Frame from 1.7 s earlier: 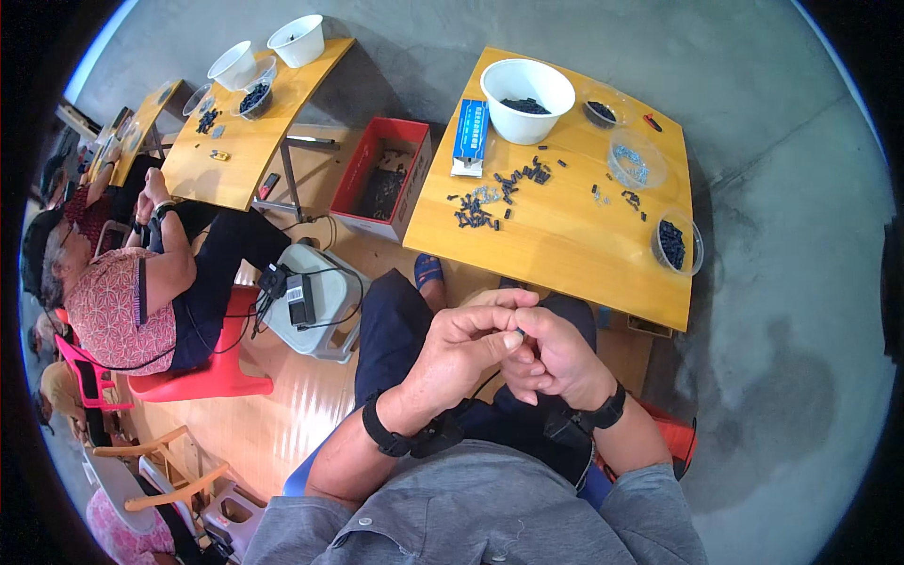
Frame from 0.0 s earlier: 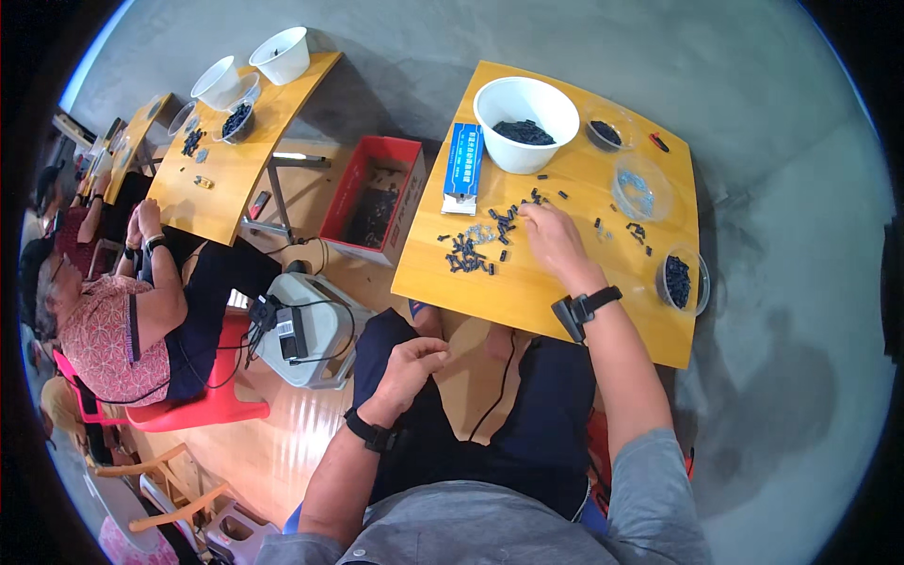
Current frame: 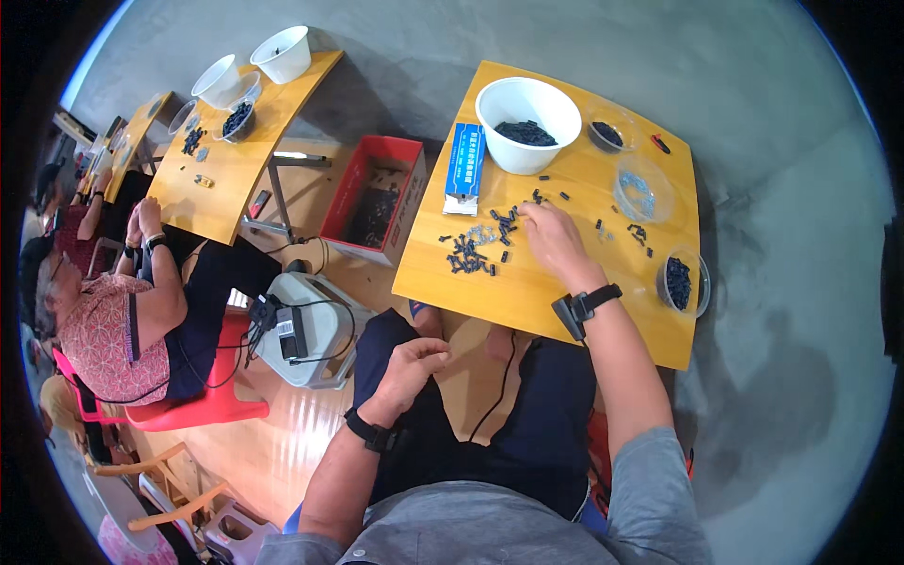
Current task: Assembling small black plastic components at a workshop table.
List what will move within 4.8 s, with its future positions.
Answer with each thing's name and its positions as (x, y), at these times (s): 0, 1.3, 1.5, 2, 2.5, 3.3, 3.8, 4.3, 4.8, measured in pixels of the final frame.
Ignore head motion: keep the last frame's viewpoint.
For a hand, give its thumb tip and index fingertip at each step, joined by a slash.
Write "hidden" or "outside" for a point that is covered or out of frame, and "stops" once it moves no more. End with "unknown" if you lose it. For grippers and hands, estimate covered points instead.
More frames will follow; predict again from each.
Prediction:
small black plastic housing: hidden (527, 281) (527, 299) (506, 329) (505, 333) (504, 341) (511, 360) (510, 385) (507, 395)
tiny metal clip: hidden hidden hidden hidden hidden hidden (537, 339) (516, 387) (515, 387)
left hand: (446, 358)/(449, 349) (479, 334)/(483, 318) (501, 333)/(500, 312) (499, 331)/(504, 322) (478, 333)/(488, 330) (500, 352)/(509, 341) (504, 370)/(514, 360) (505, 395)/(515, 386) (506, 401)/(513, 392)
right hand: (534, 220)/(526, 212) (529, 289)/(533, 269) (529, 310)/(536, 290) (503, 339)/(513, 320) (606, 249)/(607, 246) (590, 263)/(583, 260) (548, 338)/(539, 339) (529, 383)/(516, 383) (519, 393)/(516, 390)

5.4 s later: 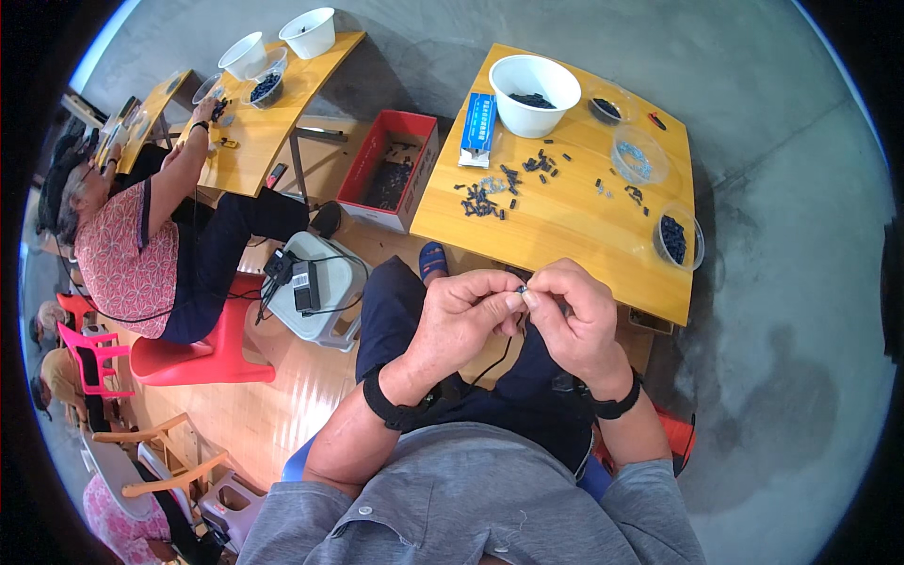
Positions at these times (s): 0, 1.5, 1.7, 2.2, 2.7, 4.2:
small black plastic housing: (520, 290) (501, 296) (504, 294) (510, 260) (518, 277) (513, 289)
small black plastic insert: hidden hidden hidden (551, 209) (534, 264) hidden
left hand: (520, 296)/(527, 294) (500, 302)/(503, 304) (503, 297)/(506, 299) (506, 267)/(514, 262) (513, 285)/(523, 281) (513, 297)/(523, 294)
right hand: (532, 292)/(534, 287) (522, 188)/(522, 183) (526, 188)/(525, 188) (554, 213)/(549, 207) (545, 267)/(539, 255) (524, 291)/(523, 282)

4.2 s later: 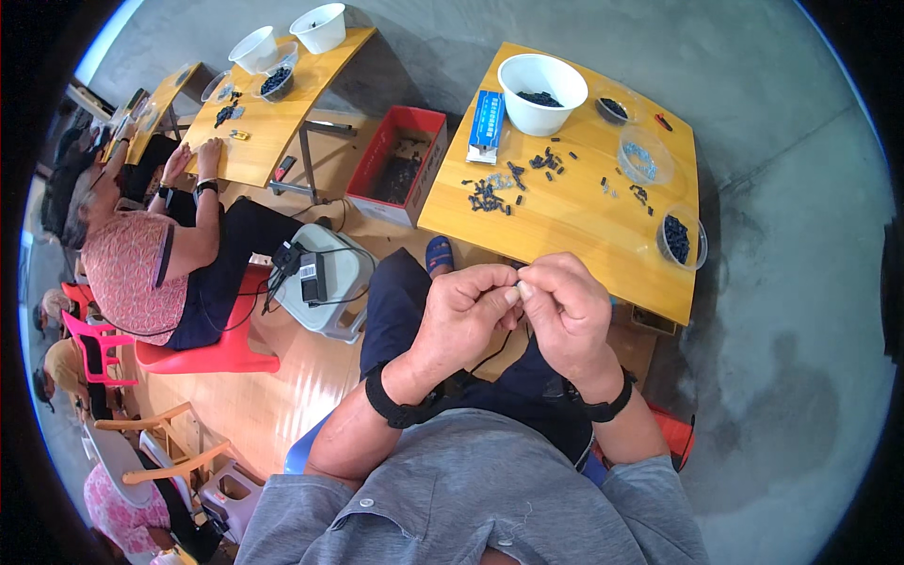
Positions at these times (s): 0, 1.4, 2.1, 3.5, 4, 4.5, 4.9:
small black plastic housing: (517, 282) (545, 321) (557, 298) hidden hidden hidden hidden
small black plastic housing: hidden hidden hidden (551, 181) (519, 228) (516, 234) (494, 267)
left hand: (517, 290)/(527, 288) (539, 325)/(550, 325) (553, 307)/(568, 290) (494, 280)/(495, 274) (518, 236)/(519, 224) (512, 240)/(519, 232) (494, 270)/(500, 272)
right hand: (528, 284)/(527, 276) (566, 292)/(546, 353) (566, 278)/(546, 312) (550, 185)/(553, 184) (528, 234)/(521, 232) (545, 237)/(540, 238) (608, 206)/(607, 196)

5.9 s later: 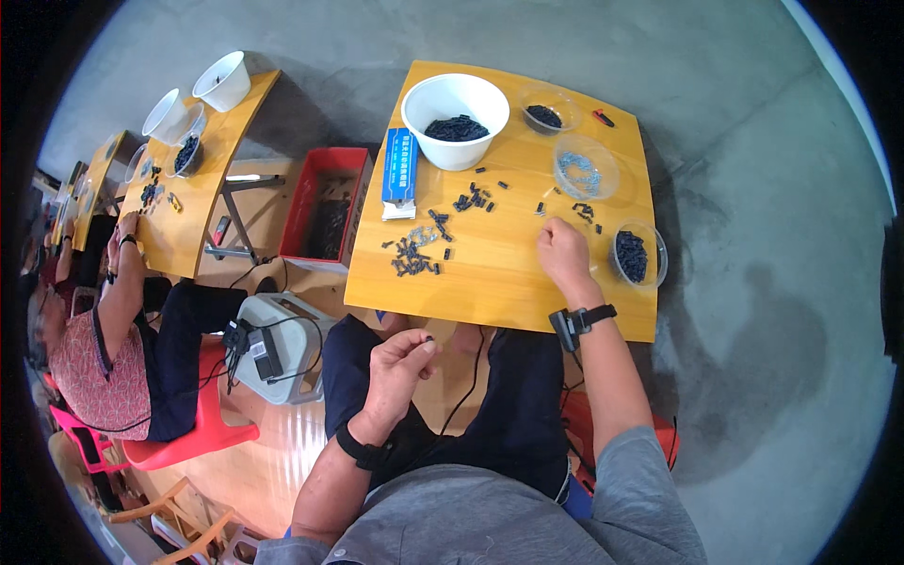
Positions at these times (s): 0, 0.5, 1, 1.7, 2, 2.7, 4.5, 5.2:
small black plastic housing: (429, 339) (456, 332) (461, 351) (456, 368) (455, 373) (461, 377) (440, 347) (435, 332)
tiny metal clip: hidden (512, 263) (477, 337) (458, 363) (460, 367) (465, 376) hidden hidden
left hand: (430, 344)/(436, 343) (457, 344)/(463, 328) (458, 362)/(464, 349) (456, 378)/(463, 370) (458, 379)/(465, 371) (459, 383)/(467, 378) (439, 354)/(444, 351) (434, 341)/(441, 337)
right hand: (546, 230)/(547, 231) (519, 265)/(514, 261) (486, 339)/(479, 336) (468, 366)/(465, 367) (465, 376)/(464, 372) (475, 381)/(472, 383) (492, 208)/(494, 203) (495, 228)/(495, 220)

